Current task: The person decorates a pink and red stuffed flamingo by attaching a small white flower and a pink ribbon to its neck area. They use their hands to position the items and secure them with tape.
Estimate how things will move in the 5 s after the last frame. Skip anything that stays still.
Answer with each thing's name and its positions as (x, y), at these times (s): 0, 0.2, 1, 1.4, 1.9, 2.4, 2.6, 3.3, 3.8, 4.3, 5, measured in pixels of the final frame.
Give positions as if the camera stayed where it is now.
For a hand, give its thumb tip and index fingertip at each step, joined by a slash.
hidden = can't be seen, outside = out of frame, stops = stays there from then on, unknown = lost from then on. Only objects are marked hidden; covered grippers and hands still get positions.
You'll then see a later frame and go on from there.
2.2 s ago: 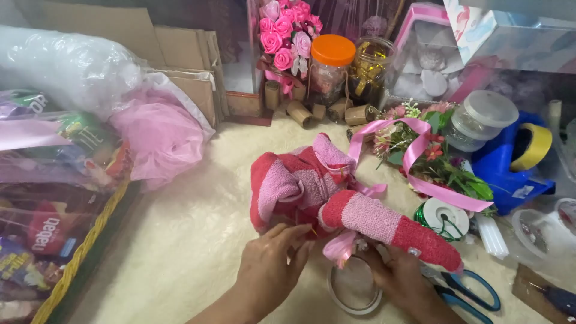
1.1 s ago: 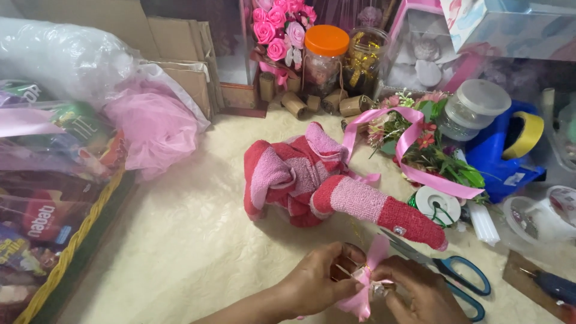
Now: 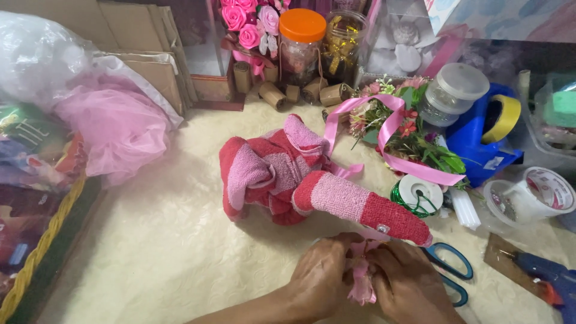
pink ribbon bow with white flower: (362, 270) (360, 270) (352, 273) (353, 269) (352, 268) (347, 269) (346, 271) (356, 266) (355, 264) (352, 269) (363, 271)
gold twist tie: hidden hidden (347, 279) (355, 269) (361, 259) (354, 263) (345, 273) (346, 270) (345, 269) (343, 272) (350, 273)
left hand: (349, 271)/(362, 243) (355, 269)/(366, 247) (349, 259)/(351, 256) (345, 254)/(352, 251) (341, 252)/(348, 251) (339, 251)/(344, 251) (341, 254)/(345, 256) (342, 250)/(352, 245) (346, 244)/(343, 250) (348, 253)/(351, 255) (351, 253)/(364, 250)
right hand: (378, 270)/(366, 256) (366, 269)/(364, 260) (372, 263)/(366, 265) (366, 264)/(362, 259) (364, 253)/(370, 262) (362, 260)/(359, 258) (351, 271)/(353, 269) (369, 249)/(365, 249) (364, 246)/(360, 247) (357, 259)/(364, 262) (379, 253)/(370, 246)

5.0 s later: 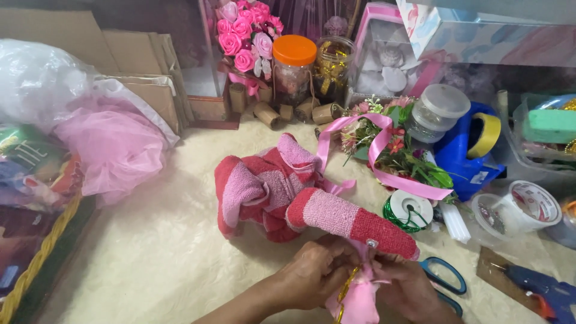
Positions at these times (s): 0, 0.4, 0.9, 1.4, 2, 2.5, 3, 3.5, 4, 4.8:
pink ribbon bow with white flower: (358, 288) (357, 285) (350, 280) (346, 277) (356, 278) (349, 283) (356, 278) (346, 268) (364, 276) (337, 276)
gold twist tie: (346, 290) (347, 285) (346, 277) (331, 269) (341, 277) (334, 280) (342, 277) (415, 233) (513, 175) (396, 147)
left hand: (345, 269)/(357, 265) (342, 265)/(349, 262) (341, 265)/(344, 263) (334, 250)/(332, 255) (337, 258)/(334, 260) (339, 257)/(334, 258) (339, 258)/(334, 261) (347, 270)/(322, 268) (346, 292)/(367, 265) (335, 249)/(329, 253)
right hand: (374, 269)/(365, 262) (380, 251)/(372, 236) (374, 275)/(363, 258) (365, 254)/(358, 254) (369, 247)/(372, 266) (359, 267)/(352, 248) (371, 240)/(383, 230) (378, 245)/(385, 240) (525, 167)/(519, 165) (357, 284)/(346, 254)

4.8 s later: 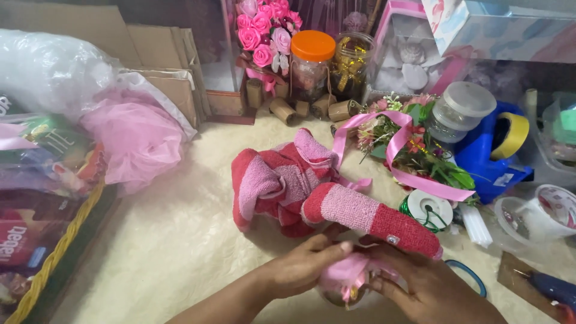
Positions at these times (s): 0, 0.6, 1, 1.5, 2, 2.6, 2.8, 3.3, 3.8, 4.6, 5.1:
pink and red towel flamingo: (311, 192) (311, 192) (310, 185) (312, 185) (310, 181) (309, 179) (306, 175) (307, 173) (305, 178) (304, 174) (309, 176)
pink ribbon bow with white flower: (351, 274) (355, 270) (349, 283) (344, 281) (359, 296) (333, 250) (325, 224) (325, 218) (329, 235) (325, 220) (327, 218)
left hand: (349, 247)/(343, 251) (344, 271)/(320, 267) (318, 205)/(328, 173) (318, 215)/(336, 175) (316, 215)/(322, 165) (320, 203)/(313, 168) (319, 194)/(312, 164) (317, 231)/(317, 152) (324, 207)/(317, 151) (327, 223)/(318, 159) (318, 217)/(316, 136)
right hand: (371, 284)/(361, 252) (376, 268)/(360, 261) (369, 264)/(359, 262) (368, 260)/(353, 257) (371, 275)/(360, 275) (361, 238)/(342, 230) (353, 212)/(339, 208) (343, 204)/(334, 194) (356, 218)/(347, 211) (344, 210)/(336, 206) (346, 207)/(340, 201)

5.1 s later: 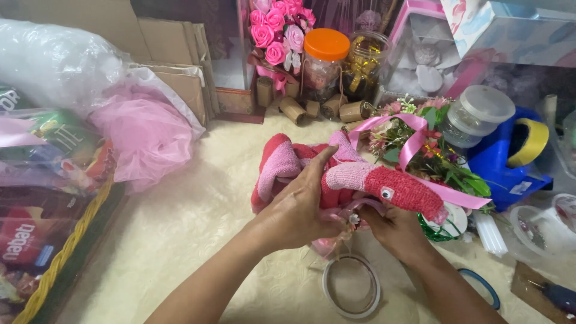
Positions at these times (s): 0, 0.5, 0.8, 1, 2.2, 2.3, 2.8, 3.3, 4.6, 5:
pink ribbon bow with white flower: (343, 225) (347, 219) (349, 214) stops
left hand: (336, 225)/(335, 140) (344, 231)/(341, 152) (335, 222)/(336, 153) (332, 220)/(335, 155) (340, 220)/(340, 161) (341, 220)/(338, 164) (338, 219)/(331, 189) (342, 219)/(329, 190) (338, 214)/(335, 182) (344, 220)/(327, 192)
right hand: (361, 212)/(354, 206) (361, 202)/(357, 199) (362, 201)/(356, 199) (361, 202)/(356, 206) (369, 204)/(362, 175) (379, 205)/(373, 175) (545, 205)/(547, 215) (537, 233)/(532, 230) (539, 227)/(536, 208) (528, 220)/(535, 225)

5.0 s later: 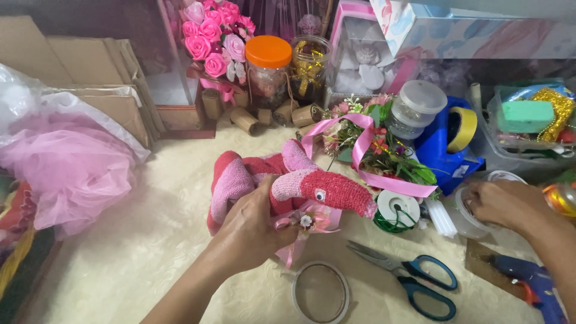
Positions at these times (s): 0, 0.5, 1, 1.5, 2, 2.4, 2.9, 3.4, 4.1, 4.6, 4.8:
left hand: (301, 230)/(282, 204) (301, 231)/(286, 199) (300, 230)/(280, 205) (299, 229)/(283, 203) (293, 223)/(292, 193) (300, 230)/(288, 199) (297, 230)/(284, 200) (300, 231)/(287, 198) (293, 229)/(288, 207) (297, 232)/(294, 200) (302, 230)/(285, 205)
right hand: (471, 200)/(478, 203) (474, 200)/(468, 200) (474, 196)/(471, 197) (477, 202)/(484, 207) (478, 201)/(484, 201) (487, 199)/(492, 198) (489, 176)/(497, 181) (363, 179)/(381, 216) (349, 206)/(349, 219) (351, 204)/(357, 239) (352, 192)/(331, 233)

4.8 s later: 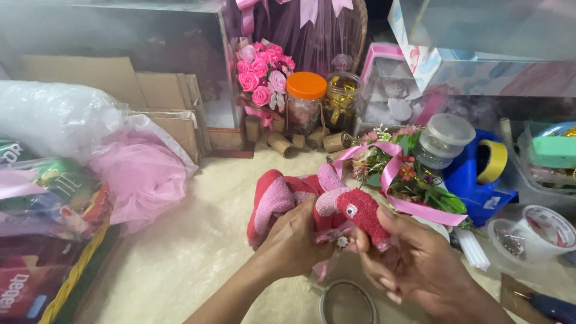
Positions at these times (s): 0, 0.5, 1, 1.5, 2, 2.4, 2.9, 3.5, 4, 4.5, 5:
small metal pin: hidden hidden hidden hidden hidden hidden hidden hidden hidden (526, 232) (462, 244)
left hand: (332, 245)/(317, 220) (327, 245)/(326, 217) (332, 244)/(329, 216) (332, 247)/(322, 222) (331, 251)/(322, 222) (330, 246)/(321, 220) (330, 247)/(318, 220) (335, 251)/(322, 221) (335, 253)/(318, 219) stops
right hand: (381, 210)/(362, 246) (377, 207)/(369, 238) (363, 240)/(358, 258) (396, 282)/(391, 266) (530, 224)/(533, 221) (521, 238)/(508, 232) (524, 248)/(510, 241) (515, 238)/(514, 241) (518, 237)/(524, 241) (536, 226)/(535, 226) (488, 235)/(474, 234)

